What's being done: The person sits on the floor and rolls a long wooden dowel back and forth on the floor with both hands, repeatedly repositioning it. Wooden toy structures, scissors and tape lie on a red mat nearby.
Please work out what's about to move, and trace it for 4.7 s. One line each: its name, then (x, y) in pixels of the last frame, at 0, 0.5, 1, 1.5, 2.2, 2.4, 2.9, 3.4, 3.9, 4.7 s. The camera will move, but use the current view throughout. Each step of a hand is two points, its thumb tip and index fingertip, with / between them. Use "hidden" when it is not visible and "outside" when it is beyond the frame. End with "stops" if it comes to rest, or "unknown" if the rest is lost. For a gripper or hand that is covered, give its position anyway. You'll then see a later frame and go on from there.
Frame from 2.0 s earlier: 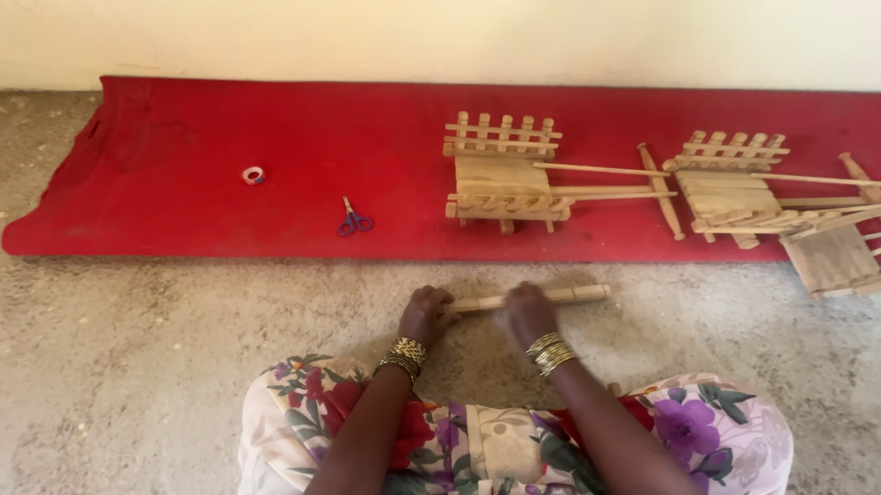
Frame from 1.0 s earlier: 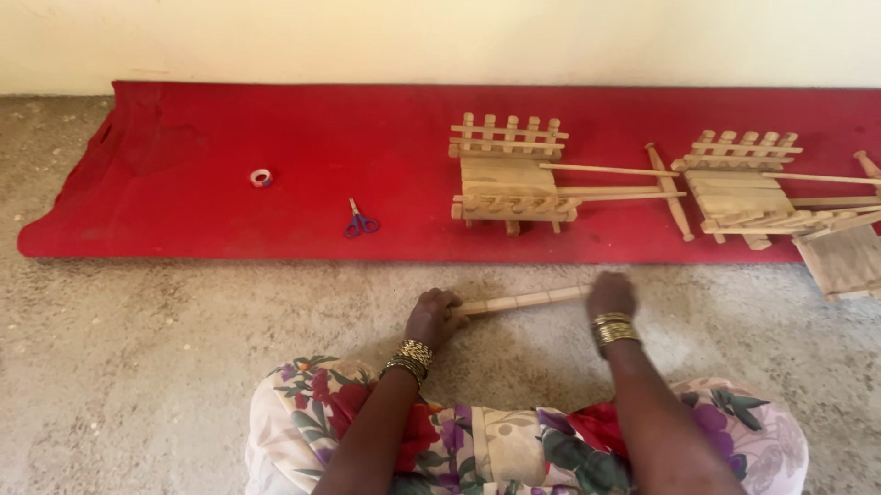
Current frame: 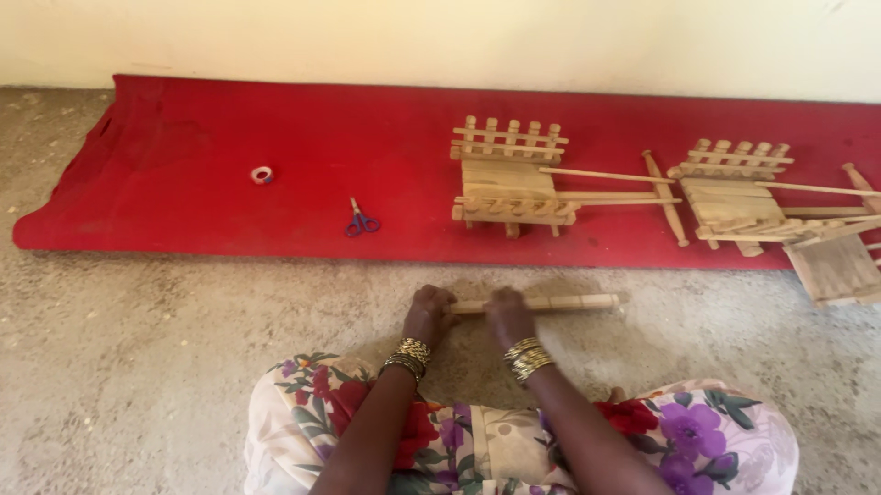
long wooden dowel: (530, 304) (523, 295) (509, 274) (498, 298) (476, 301) (477, 301) (485, 305) stops
left hand: (455, 317)/(451, 302) (456, 296)/(447, 282) (469, 275)/(459, 252) (455, 311)/(445, 289) (436, 321)/(423, 300) (435, 317)/(426, 294) (439, 311)/(426, 275) (440, 312)/(434, 284) (445, 308)/(431, 288) (433, 319)/(424, 286)
right hand: (487, 303)/(493, 298) (526, 288)/(527, 284) (516, 269)/(513, 266) (469, 305)/(464, 299) (522, 294)/(517, 290) (504, 291)/(500, 289) (490, 287)/(484, 284) (488, 293)/(482, 287) (476, 296)/(473, 292) (505, 297)/(501, 296)

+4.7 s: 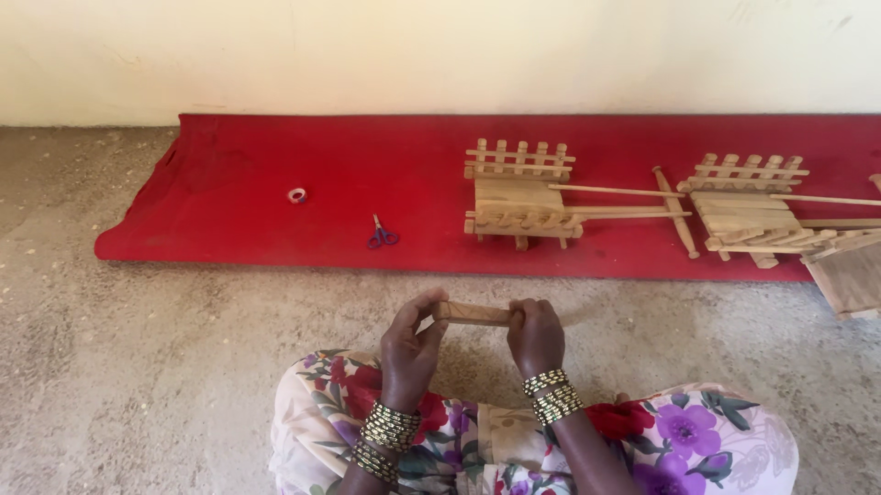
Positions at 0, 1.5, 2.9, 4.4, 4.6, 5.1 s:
left hand: (445, 323)/(437, 292) (452, 312)/(441, 271) (462, 319)/(461, 293) (447, 294)/(441, 269) (443, 297)/(438, 273) (452, 292)/(442, 261)
right hand: (518, 306)/(515, 306) (477, 305)/(470, 289) (498, 309)/(495, 306) (499, 293)/(496, 289) (537, 313)/(532, 309) (475, 292)/(471, 285)

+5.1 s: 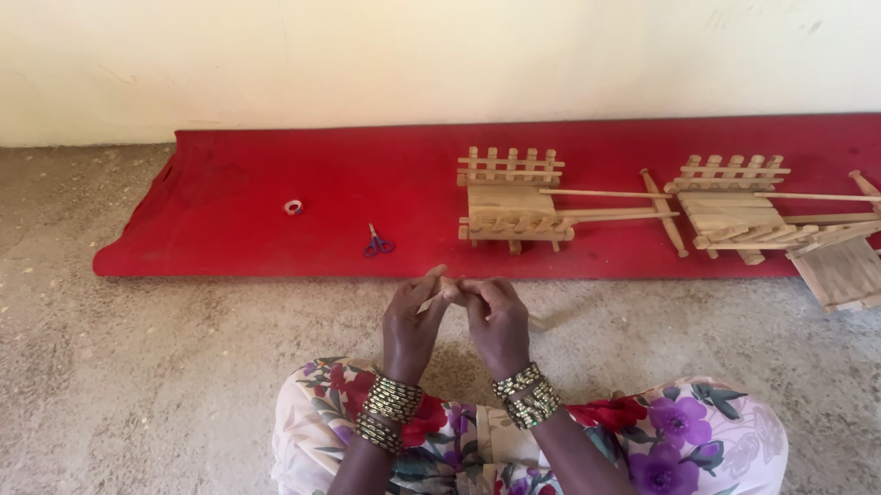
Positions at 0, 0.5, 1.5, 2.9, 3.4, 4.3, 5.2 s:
long wooden dowel: (496, 308) (495, 315) (497, 311) (505, 282) (520, 310) (526, 325) (532, 326)
left hand: (448, 297)/(438, 267) (438, 303)/(432, 275) (463, 302)/(455, 277) (453, 252)/(443, 234) (448, 295)/(444, 287) (454, 315)/(456, 304) (455, 314)/(454, 303)
right hand: (472, 297)/(467, 289) (546, 316)/(553, 329) (481, 295)/(477, 286) (548, 273)/(542, 268) (546, 303)/(552, 306) (582, 320)/(585, 324) (503, 322)/(506, 325)

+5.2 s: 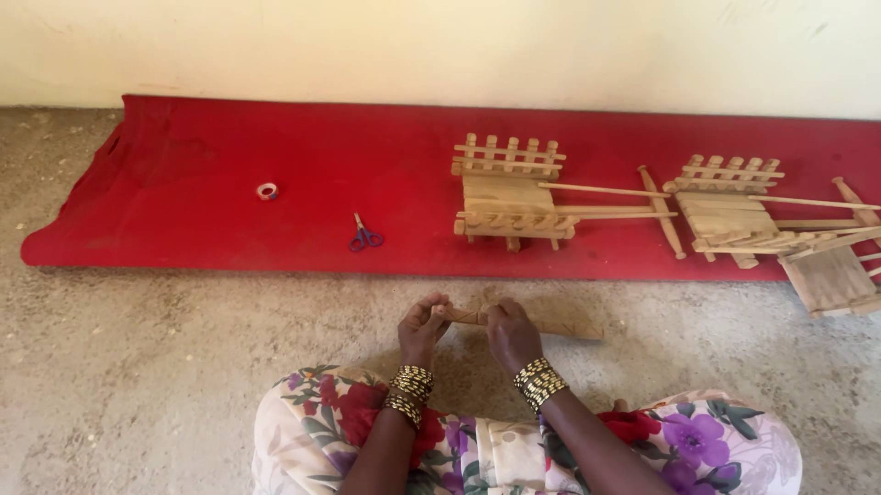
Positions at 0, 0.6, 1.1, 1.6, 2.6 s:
long wooden dowel: (520, 323) (518, 322) (538, 326) (636, 296) (686, 312)
left hand: (440, 309)/(439, 297) (435, 307)/(433, 297) (466, 329)/(465, 311) (549, 301)/(554, 293) (593, 322)/(610, 294)
right hand: (491, 319)/(494, 322) (514, 313)/(519, 312) (520, 332)/(526, 324) (617, 296)/(619, 290) (670, 317)/(670, 303)

